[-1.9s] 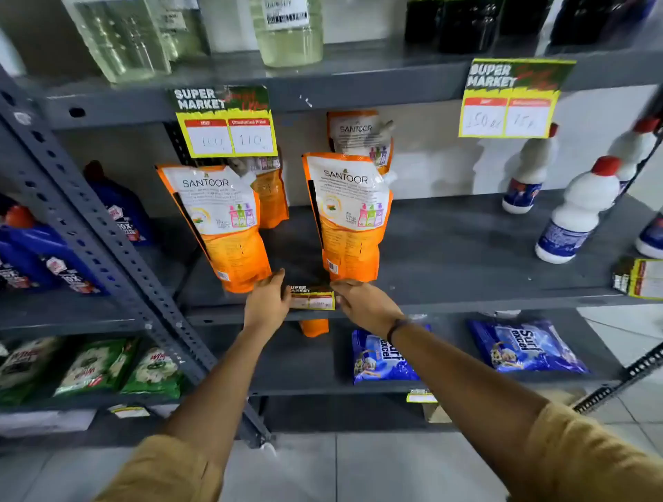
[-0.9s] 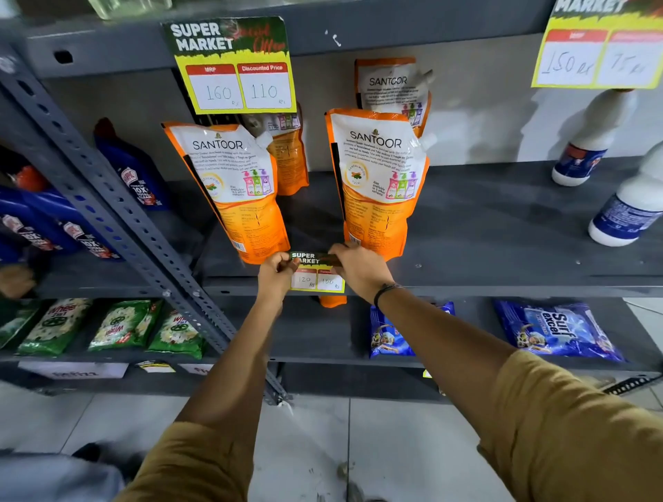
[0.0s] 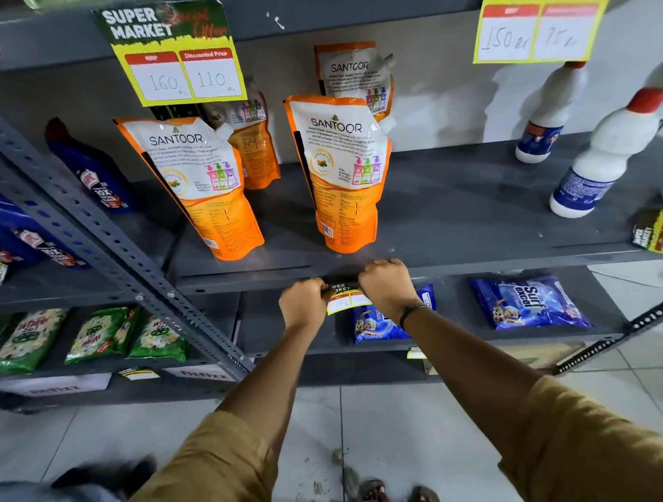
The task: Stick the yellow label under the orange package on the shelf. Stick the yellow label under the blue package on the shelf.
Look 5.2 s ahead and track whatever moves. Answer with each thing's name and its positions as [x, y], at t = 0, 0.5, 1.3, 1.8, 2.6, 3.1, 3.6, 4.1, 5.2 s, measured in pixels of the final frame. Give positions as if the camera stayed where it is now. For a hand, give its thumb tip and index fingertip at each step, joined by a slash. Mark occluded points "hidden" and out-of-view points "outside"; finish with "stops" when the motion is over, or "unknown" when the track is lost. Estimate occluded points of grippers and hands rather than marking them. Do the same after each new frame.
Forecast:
yellow supermarket price label: [650, 230] [650, 230] [650, 230] [650, 230] outside outside outside outside outside
left hand: [329, 289]/[323, 288] [326, 287]/[322, 286] [330, 279]/[318, 275] [336, 274]/[334, 263] [612, 249]/[608, 254] [643, 234]/[643, 236] [639, 239]/[652, 242] [638, 234]/[641, 238] [637, 266]/[621, 267]
right hand: [371, 282]/[370, 286] [374, 278]/[372, 281] [363, 274]/[372, 271] [367, 273]/[382, 272] outside outside outside outside outside

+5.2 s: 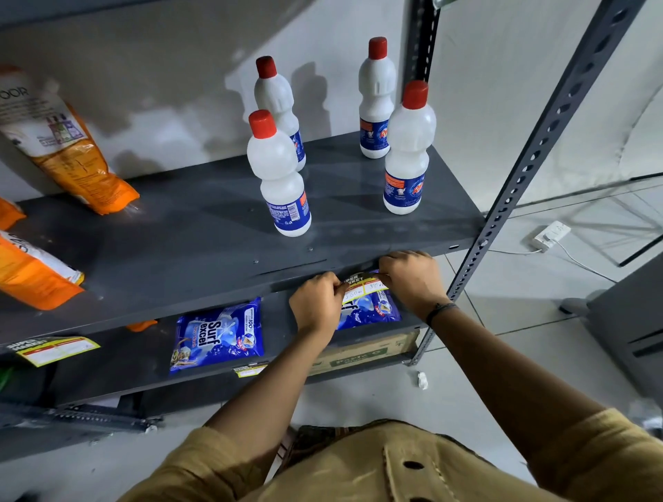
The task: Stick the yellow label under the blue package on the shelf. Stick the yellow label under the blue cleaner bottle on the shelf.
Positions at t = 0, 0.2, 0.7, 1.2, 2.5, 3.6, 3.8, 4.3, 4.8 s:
yellow supermarket price label: [363, 285] [363, 283] [362, 277] [365, 277] [374, 252] stops
left hand: [344, 281]/[336, 282] [343, 280]/[336, 281] [343, 274]/[335, 280] [344, 273]/[332, 277] [411, 122]/[414, 126] outside outside outside outside
right hand: [379, 271]/[387, 271] [375, 269]/[384, 268] [379, 266]/[387, 266] [378, 262]/[389, 260] outside outside outside outside outside

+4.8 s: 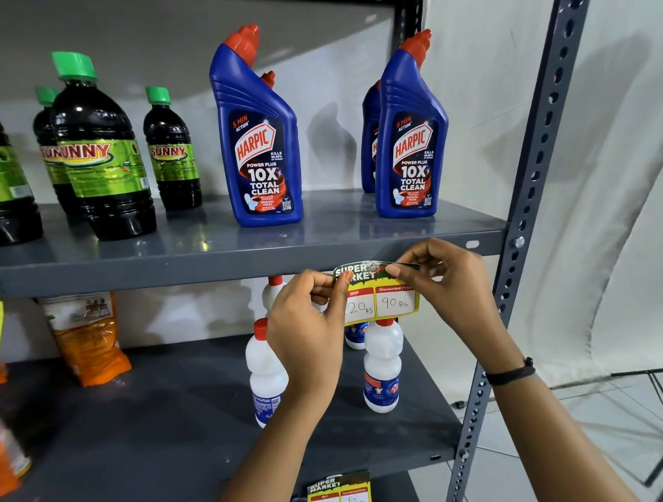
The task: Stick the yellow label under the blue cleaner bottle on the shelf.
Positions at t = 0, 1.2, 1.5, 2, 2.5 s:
yellow price label marked 90 Rs: [376, 291] [374, 269] [378, 270] [379, 273] [372, 272]
left hand: [346, 269]/[333, 283] [361, 239]/[335, 220] [369, 239]/[352, 230] [364, 234]/[355, 236] [301, 104]/[289, 45]
right hand: [388, 265]/[399, 265] [390, 241]/[414, 220] [392, 244]/[403, 225] [391, 232]/[401, 222] [351, 109]/[382, 46]

